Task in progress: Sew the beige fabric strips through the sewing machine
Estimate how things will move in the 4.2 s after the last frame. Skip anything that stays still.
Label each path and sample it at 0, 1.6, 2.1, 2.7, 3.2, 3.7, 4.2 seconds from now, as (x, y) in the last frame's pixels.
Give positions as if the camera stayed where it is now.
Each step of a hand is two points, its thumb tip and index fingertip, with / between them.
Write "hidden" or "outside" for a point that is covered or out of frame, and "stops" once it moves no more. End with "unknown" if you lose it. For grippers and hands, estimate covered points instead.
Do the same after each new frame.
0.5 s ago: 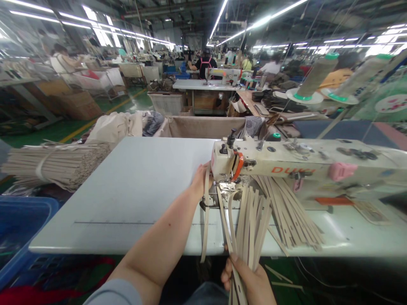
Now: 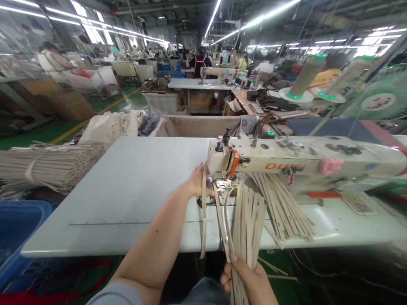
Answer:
beige fabric strip: hidden (227, 228) (223, 226) (220, 221) (220, 220) (220, 219) (217, 204)
left hand: (213, 195)/(214, 167) (211, 185)/(210, 165) (214, 174)/(217, 169) (210, 173)/(216, 169) (210, 172)/(216, 170) (213, 194)/(214, 165) (213, 194)/(216, 172)
right hand: (230, 248)/(225, 265) (232, 260)/(229, 274) (228, 261)/(225, 261) (224, 248)/(221, 264) (223, 245)/(220, 258) (229, 246)/(222, 262) (233, 265)/(232, 265)

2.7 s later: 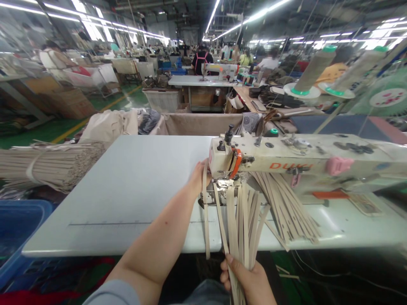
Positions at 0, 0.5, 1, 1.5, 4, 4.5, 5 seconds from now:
beige fabric strip: (221, 222) (222, 220) (222, 219) (219, 204) hidden hidden hidden
left hand: (212, 172)/(218, 168) (211, 171)/(217, 169) (214, 194)/(215, 164) (214, 193)/(217, 171) unknown
right hand: (226, 250)/(223, 266) (225, 246)/(222, 260) (231, 248)/(224, 264) (235, 267)/(234, 266) (226, 247)/(228, 254) stops

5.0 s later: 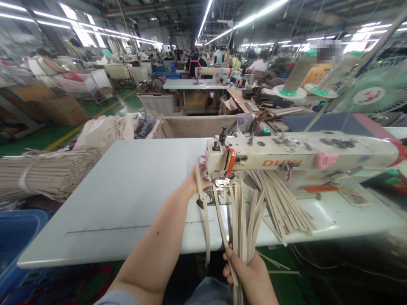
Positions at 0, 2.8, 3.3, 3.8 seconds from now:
right hand: (226, 243)/(228, 248) (223, 241)/(229, 240) (222, 238)/(228, 242) (230, 243)/(230, 248)

